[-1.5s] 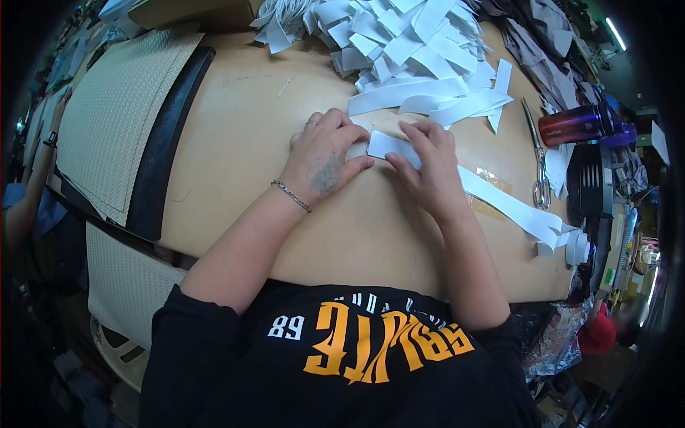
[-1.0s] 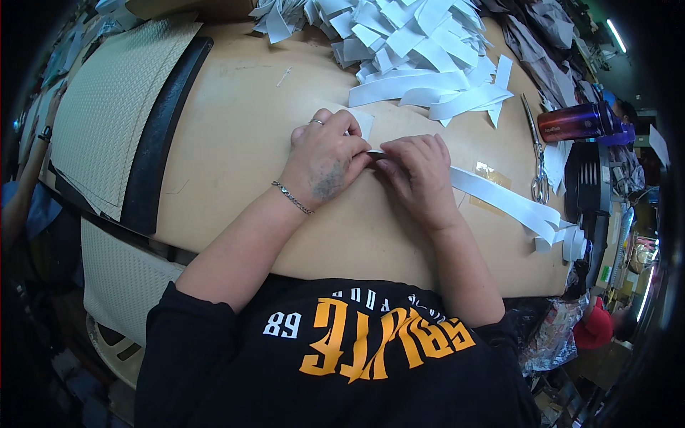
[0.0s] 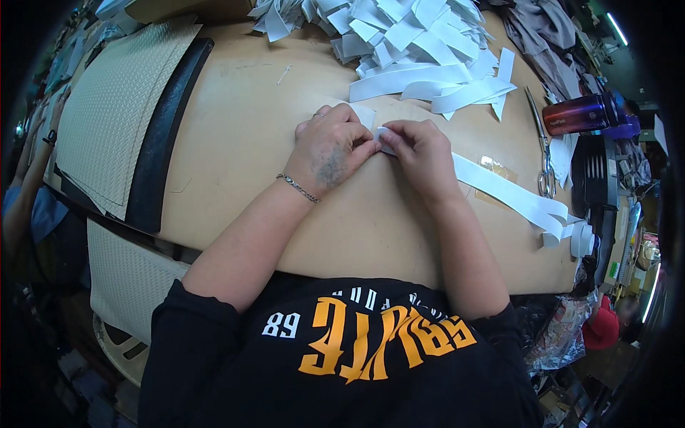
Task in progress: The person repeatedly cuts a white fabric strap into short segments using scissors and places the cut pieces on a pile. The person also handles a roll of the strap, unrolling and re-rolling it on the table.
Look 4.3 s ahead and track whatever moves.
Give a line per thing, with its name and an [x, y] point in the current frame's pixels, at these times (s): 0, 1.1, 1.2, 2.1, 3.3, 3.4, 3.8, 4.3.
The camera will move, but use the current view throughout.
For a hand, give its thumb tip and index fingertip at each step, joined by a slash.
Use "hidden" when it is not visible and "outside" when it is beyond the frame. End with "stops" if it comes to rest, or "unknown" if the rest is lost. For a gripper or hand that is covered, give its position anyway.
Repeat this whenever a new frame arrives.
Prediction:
long white fabric strap: [479, 179] [487, 175] [491, 178] [463, 164] [491, 179] [508, 191] [496, 182] [488, 177]
left hand: [371, 148]/[365, 144] [367, 143]/[367, 139] [365, 143]/[365, 139] [351, 137]/[354, 130] [446, 167]/[454, 160] [445, 167]/[453, 161] [446, 165]/[450, 162] [450, 165]/[453, 160]
right hand: [384, 140]/[387, 132] [389, 139]/[397, 124] [396, 146]/[401, 122] [478, 177]/[479, 168] [457, 187]/[455, 172] [486, 176]/[487, 161] [532, 175]/[533, 173] [538, 170]/[542, 167]

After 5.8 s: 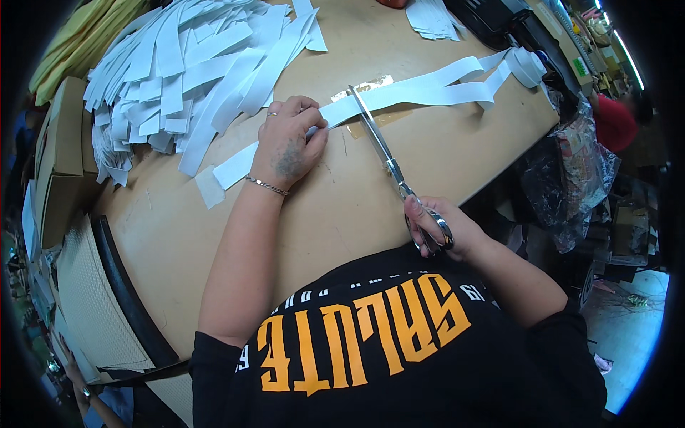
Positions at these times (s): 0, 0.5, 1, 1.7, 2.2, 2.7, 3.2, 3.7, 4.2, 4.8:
silver tailor scissors: [396, 173] [395, 175] [397, 172] [388, 157] [392, 22] [384, 25] stops
long white fabric strap: [369, 102] [366, 105] [363, 104] [364, 102] [396, 93] [418, 93] [418, 90] [422, 89] [412, 91] [427, 85]
left hand: [318, 131]/[317, 127] [318, 133]/[317, 128] [316, 134]/[316, 130] [316, 133]/[316, 129] [312, 134]/[311, 129] [312, 140]/[311, 132] [321, 135]/[315, 116] [314, 130]/[314, 115] [310, 129]/[315, 115] [294, 115]/[289, 109]
right hand: [402, 196]/[413, 230] [387, 213]/[413, 234] [397, 199]/[415, 231] [384, 181]/[406, 208] [406, 56]/[421, 54] [353, 129]/[345, 103] [347, 130]/[342, 113] [363, 125]/[357, 112] [358, 133]/[359, 116] [375, 106]/[367, 77]

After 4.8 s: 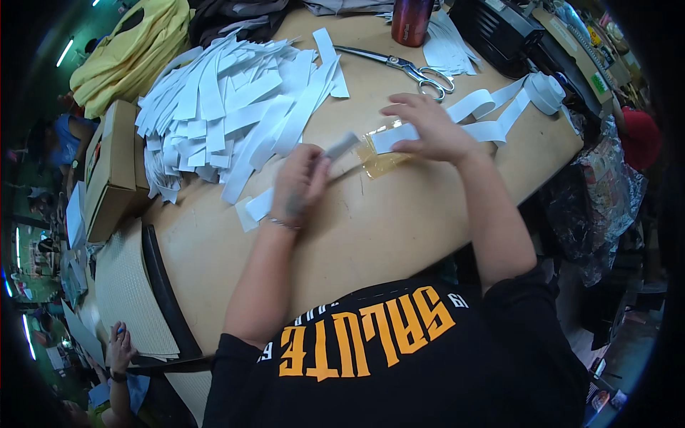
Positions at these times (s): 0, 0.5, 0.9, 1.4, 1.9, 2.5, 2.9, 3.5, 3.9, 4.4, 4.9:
roll of white fabric strap: [545, 92] [545, 92] [545, 92] [524, 92] [564, 106] [561, 108] [560, 104] [555, 105] [556, 106] [554, 101] [552, 101]
long white fabric strap: [444, 123] [456, 139] [439, 167] [375, 178] [418, 165] [404, 160] [408, 154] [404, 160] stops
short white strap segment: [302, 174] [216, 73] hidden hidden hidden hidden hidden hidden hidden hidden hidden
left hand: [319, 158]/[314, 153] [240, 40]/[225, 13] [325, 259]/[329, 255] [203, 303]/[203, 300] [241, 265]/[242, 262] [221, 264]/[220, 263] stops
right hand: [394, 147]/[386, 120] [402, 166]/[404, 156] [363, 245]/[363, 234] [491, 98]/[478, 83] [547, 121]/[540, 109] [518, 128]/[530, 110] [529, 93]/[555, 89] [545, 100]/[566, 93] [548, 94]/[568, 99] [539, 94]/[569, 94] [539, 96]/[562, 88]

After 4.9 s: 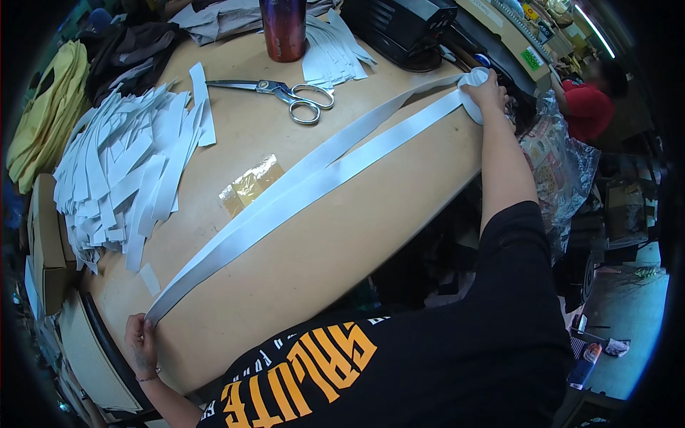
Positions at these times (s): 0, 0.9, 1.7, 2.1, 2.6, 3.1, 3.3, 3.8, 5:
roll of white fabric strap: [476, 87] [514, 74] [422, 25] [202, 295] [222, 307] [210, 306] [207, 308] [183, 300] [141, 329]
long white fabric strap: [294, 189] [302, 186] [288, 206] [288, 206] [288, 206] [288, 206] [288, 206] [273, 214] [283, 185]
left hand: [146, 319]/[148, 323] [148, 319]/[147, 316] [145, 324]/[142, 269] [202, 275]/[206, 244] [217, 296]/[200, 263] [198, 287]/[189, 261] [197, 288]/[189, 263] [171, 288]/[172, 271] [147, 325]/[132, 305]
right hand: [460, 85]/[489, 71] [513, 59]/[523, 54] [437, 39]/outside [238, 295]/[202, 252] [238, 286]/[209, 213] [219, 291]/[208, 209] [227, 295]/[209, 197] [317, 292]/[311, 291] [438, 197]/[433, 194]

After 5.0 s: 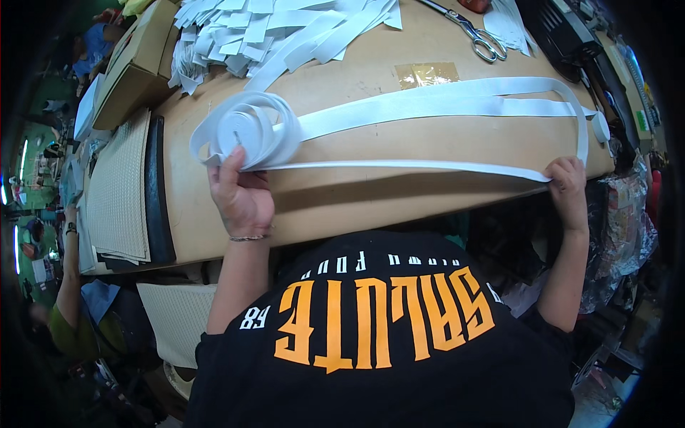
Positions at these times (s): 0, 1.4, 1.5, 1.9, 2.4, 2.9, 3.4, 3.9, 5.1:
roll of white fabric strap: [246, 133] [286, 129] [286, 129] [313, 131] [389, 96] [376, 135] [273, 106] [297, 108] [319, 106]
long white fabric strap: [428, 102] [414, 103] [416, 103] [474, 93] stops
left hand: [238, 150]/[225, 129] [285, 135]/[262, 118] [283, 135]/[261, 118] [312, 144]/[281, 111] [348, 161]/[322, 117] [295, 193]/[284, 148] [255, 114]/[242, 70] [292, 123]/[277, 102] [300, 117]/[297, 99]
right hand: [553, 177]/[552, 172] [409, 231]/[397, 231] [413, 231]/[401, 231] [388, 178]/[391, 116] [400, 81]/[412, 63] [373, 139]/[334, 83] [290, 65]/[271, 32] [299, 113]/[318, 73] [331, 111]/[350, 54]

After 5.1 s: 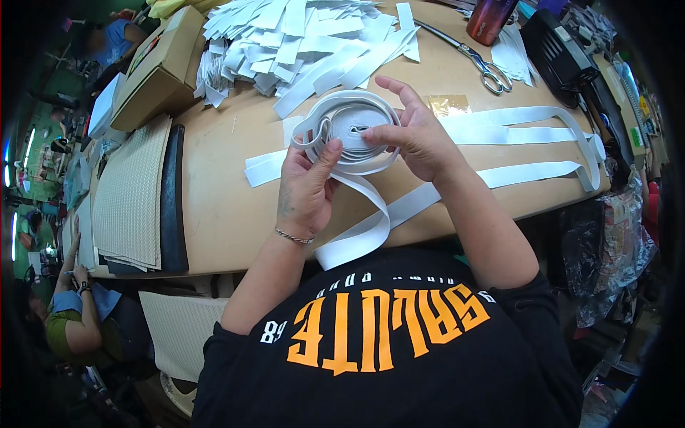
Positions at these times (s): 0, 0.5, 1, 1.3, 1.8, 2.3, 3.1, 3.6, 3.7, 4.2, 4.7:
roll of white fabric strap: [352, 131] [365, 185] [330, 168] [334, 174] [327, 168] [325, 183] [349, 174] [334, 189] [335, 192] [328, 220] [332, 192]
long white fabric strap: [460, 128] [444, 131] [414, 138] [432, 134] [449, 125] [426, 135] [440, 127] [437, 126] [435, 129] stops
left hand: [333, 139]/[328, 122] [318, 233]/[315, 234] [293, 152]/[281, 136] [335, 164]/[321, 138] [324, 168]/[303, 158] [317, 182]/[286, 158] [362, 159]/[369, 133] [322, 185]/[310, 147] [325, 172]/[321, 136] [311, 206]/[295, 205] [329, 198]/[335, 170]
right hand: [362, 136]/[376, 84] [353, 180]/[350, 160] [374, 196]/[373, 175] [400, 239]/[388, 230] [573, 152]/[573, 151] [380, 227]/[374, 213] [521, 176]/[517, 180] [542, 110]/[533, 103] [516, 113]/[501, 94] [444, 188]/[436, 188] [505, 135]/[497, 136]

